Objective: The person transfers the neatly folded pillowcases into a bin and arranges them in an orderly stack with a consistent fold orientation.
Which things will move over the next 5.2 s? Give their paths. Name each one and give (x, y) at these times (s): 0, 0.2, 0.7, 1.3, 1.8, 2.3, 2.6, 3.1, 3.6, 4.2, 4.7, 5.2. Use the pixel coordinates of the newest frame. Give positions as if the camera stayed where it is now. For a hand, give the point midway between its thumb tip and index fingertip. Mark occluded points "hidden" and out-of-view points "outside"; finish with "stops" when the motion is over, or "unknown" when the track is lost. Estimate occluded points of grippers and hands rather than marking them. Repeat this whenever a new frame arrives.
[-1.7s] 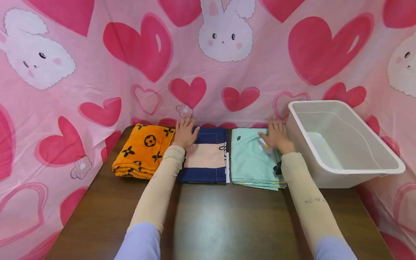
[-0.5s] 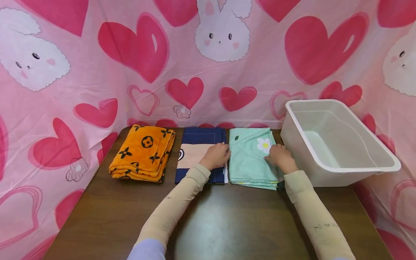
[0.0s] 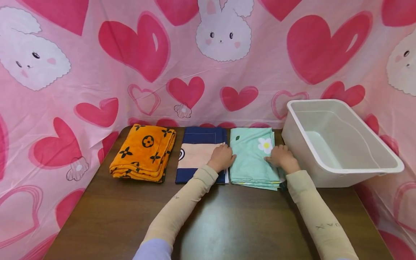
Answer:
mint green daisy pillowcase: (254, 157) (254, 157) (253, 158) (251, 158) (251, 157) (252, 156) (252, 155) (253, 153) (256, 150) (258, 147) (263, 144) (268, 139)
left hand: (233, 156) (232, 156) (232, 158) (231, 158) (230, 157) (232, 154) (233, 153) (233, 152) (234, 148) (235, 146) (238, 143) (242, 139)
right hand: (273, 157) (273, 157) (271, 157) (268, 158) (268, 156) (269, 155) (270, 153) (271, 151) (274, 148) (277, 144) (282, 141) (288, 135)

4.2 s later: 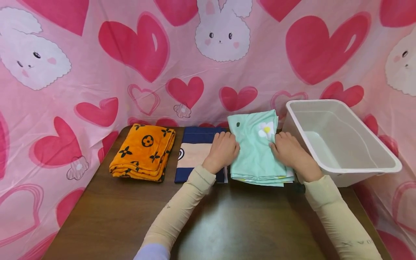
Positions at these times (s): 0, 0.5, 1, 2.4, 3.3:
mint green daisy pillowcase: (257, 147) (262, 144) (267, 139) (281, 134) (294, 129)
left hand: (234, 145) (237, 143) (240, 139) (252, 131) (267, 124)
right hand: (276, 144) (281, 141) (286, 135) (302, 126) (319, 123)

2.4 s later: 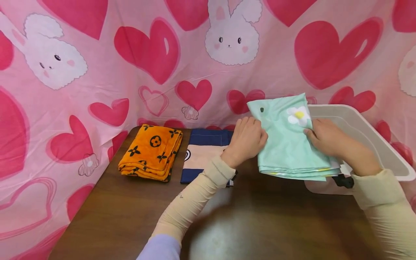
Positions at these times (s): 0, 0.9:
mint green daisy pillowcase: (289, 137) (302, 133)
left hand: (259, 133) (274, 127)
right hand: (310, 130) (327, 127)

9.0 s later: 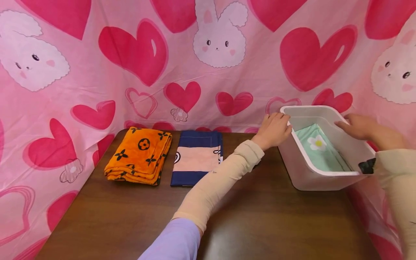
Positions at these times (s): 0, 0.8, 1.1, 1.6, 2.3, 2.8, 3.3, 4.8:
left hand: (291, 121) (243, 124) (232, 127) (207, 133) (185, 148) (176, 154) (178, 155) (181, 159)
right hand: (341, 122) (304, 116) (289, 114) (260, 127) (226, 152) (218, 158) stops

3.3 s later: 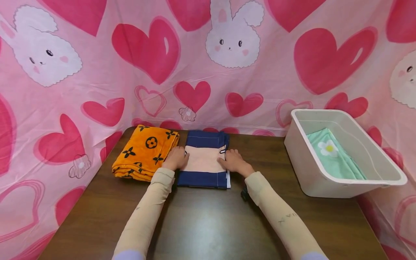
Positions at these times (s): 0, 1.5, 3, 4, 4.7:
navy and peach striped pillowcase: (204, 160) (207, 162) (211, 164) (219, 163) (222, 162)
left hand: (185, 154) (189, 159) (191, 158) (197, 156) (200, 155)
right hand: (223, 163) (224, 160) (228, 163) (234, 163) (237, 161)

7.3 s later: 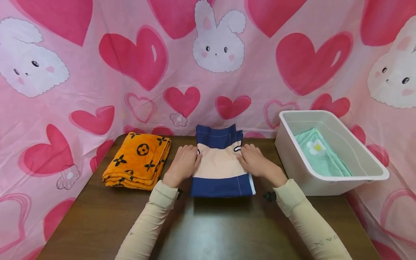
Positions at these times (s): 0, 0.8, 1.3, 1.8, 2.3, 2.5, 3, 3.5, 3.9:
navy and peach striped pillowcase: (220, 162) (227, 162) (230, 161) (233, 159) (236, 158) (237, 157) (239, 156) (241, 153) (244, 151)
left hand: (199, 156) (205, 156) (209, 154) (212, 153) (215, 150) (216, 149) (218, 147) (221, 143) (224, 142)
right hand: (240, 160) (246, 156) (249, 154) (252, 151) (253, 149) (254, 148) (255, 146) (257, 142) (260, 142)

